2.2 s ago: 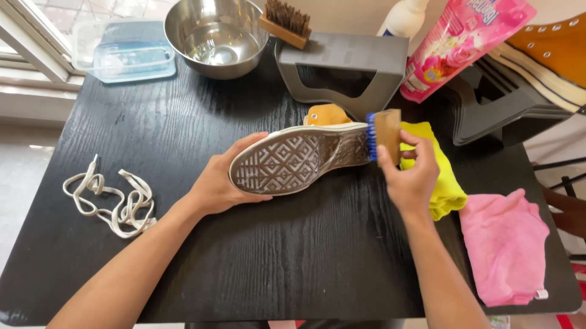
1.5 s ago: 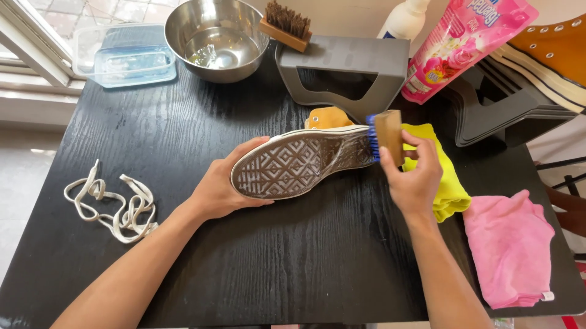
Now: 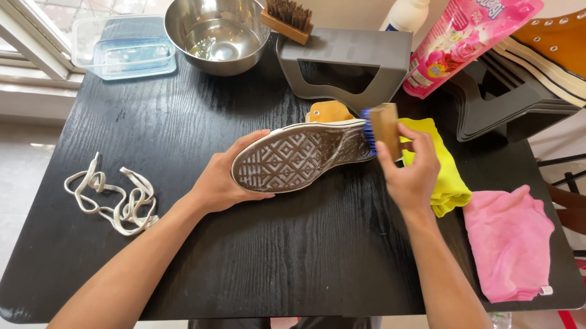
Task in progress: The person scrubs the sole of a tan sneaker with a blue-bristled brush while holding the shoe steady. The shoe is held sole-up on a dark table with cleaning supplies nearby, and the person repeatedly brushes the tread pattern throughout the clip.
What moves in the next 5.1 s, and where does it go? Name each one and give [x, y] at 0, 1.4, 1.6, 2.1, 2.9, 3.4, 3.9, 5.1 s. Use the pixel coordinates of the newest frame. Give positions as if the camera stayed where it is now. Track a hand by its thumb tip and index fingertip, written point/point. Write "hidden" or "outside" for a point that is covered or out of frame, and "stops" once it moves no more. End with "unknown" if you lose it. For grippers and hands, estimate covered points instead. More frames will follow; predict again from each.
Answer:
blue-bristled wooden brush: [383, 132] [356, 145] [381, 136] [358, 152] [363, 154] [346, 169] [359, 162] [346, 169]
right hand: [379, 142]/[399, 124] [350, 163]/[365, 138] [374, 151]/[396, 124] [358, 173]/[370, 142] [363, 174]/[374, 145] [349, 186]/[351, 162] [369, 173]/[363, 152] [353, 180]/[349, 159]

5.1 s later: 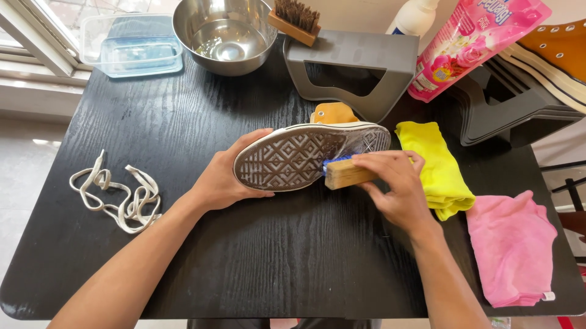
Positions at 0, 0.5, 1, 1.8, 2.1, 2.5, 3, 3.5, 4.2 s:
blue-bristled wooden brush: [351, 171] [355, 170] [360, 166] [368, 163] [350, 174] [357, 167] [378, 148] [367, 155] [379, 146]
right hand: [357, 182]/[354, 162] [364, 181]/[361, 159] [368, 178]/[367, 157] [373, 177]/[371, 155] [357, 184]/[355, 165] [366, 180]/[363, 157] [379, 163]/[389, 137] [368, 173]/[374, 147] [370, 159]/[396, 142]

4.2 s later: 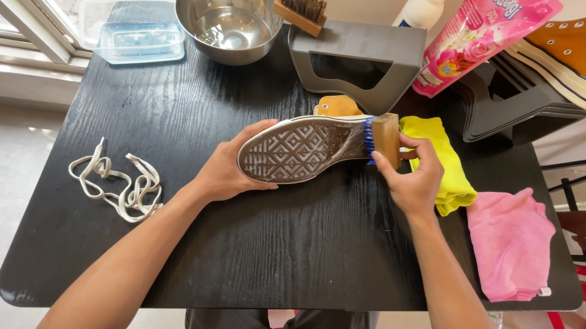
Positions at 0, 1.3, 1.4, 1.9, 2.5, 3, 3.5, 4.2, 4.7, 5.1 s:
blue-bristled wooden brush: [383, 140] [364, 137] [375, 139] [385, 139] [366, 142] [374, 138] [397, 135] [377, 134] [398, 132] [398, 129]
right hand: [374, 153]/[400, 136] [358, 150]/[376, 128] [369, 151]/[388, 129] [378, 151]/[401, 132] [355, 154]/[381, 138] [363, 148]/[390, 133] [390, 142]/[415, 132] [367, 141]/[392, 128] [392, 135]/[416, 128] [392, 134]/[415, 126]

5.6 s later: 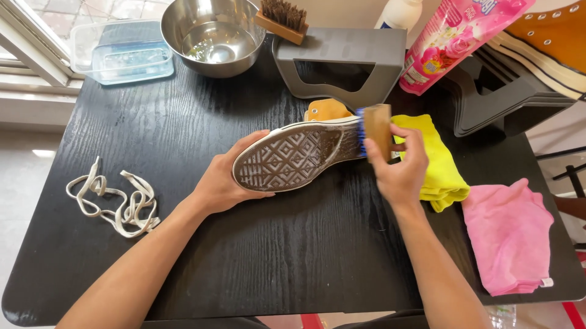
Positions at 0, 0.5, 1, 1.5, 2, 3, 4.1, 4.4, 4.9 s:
blue-bristled wooden brush: [375, 132] [372, 132] [382, 136] [384, 137] [371, 144] [346, 162] [373, 140] [385, 135] [366, 138]
right hand: [367, 138]/[391, 126] [365, 139]/[388, 126] [375, 144]/[399, 131] [376, 147]/[400, 133] [363, 157]/[387, 140] [350, 176]/[352, 152] [372, 156]/[384, 130] [382, 148]/[397, 124] [364, 152]/[377, 127]

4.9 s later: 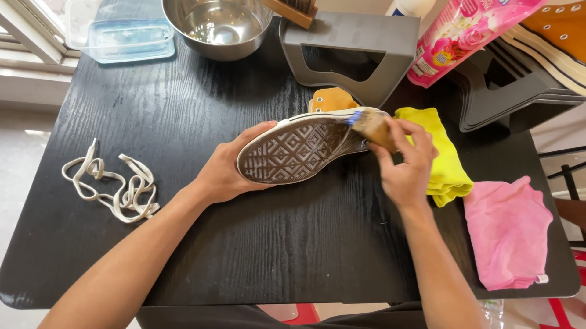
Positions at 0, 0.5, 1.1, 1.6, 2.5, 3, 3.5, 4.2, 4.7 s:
blue-bristled wooden brush: [374, 129] [378, 129] [393, 124] [396, 122] [364, 138] [381, 137] [386, 138] [357, 147] [375, 140]
right hand: [370, 144]/[386, 118] [368, 144]/[393, 119] [388, 134]/[414, 114] [389, 131]/[418, 113] [358, 153]/[379, 124] [372, 151]/[394, 128] [376, 150]/[403, 135] [346, 163]/[374, 143] [367, 154]/[389, 131]

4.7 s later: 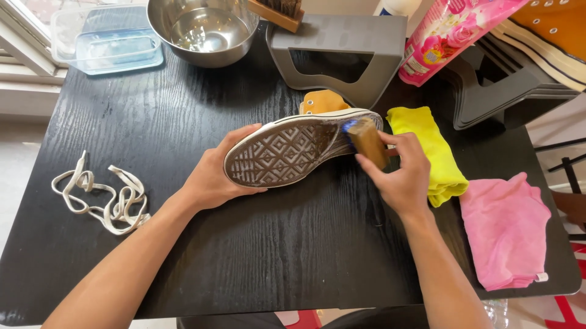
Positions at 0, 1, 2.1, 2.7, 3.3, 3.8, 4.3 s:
blue-bristled wooden brush: [365, 143] [346, 157] [350, 158] [380, 152] [361, 152] [373, 146] [363, 148]
right hand: [358, 157]/[379, 133] [359, 162]/[352, 148] [361, 171]/[355, 151] [389, 165]/[386, 141] [370, 167]/[366, 143] [382, 159]/[379, 135] [372, 163]/[372, 138]

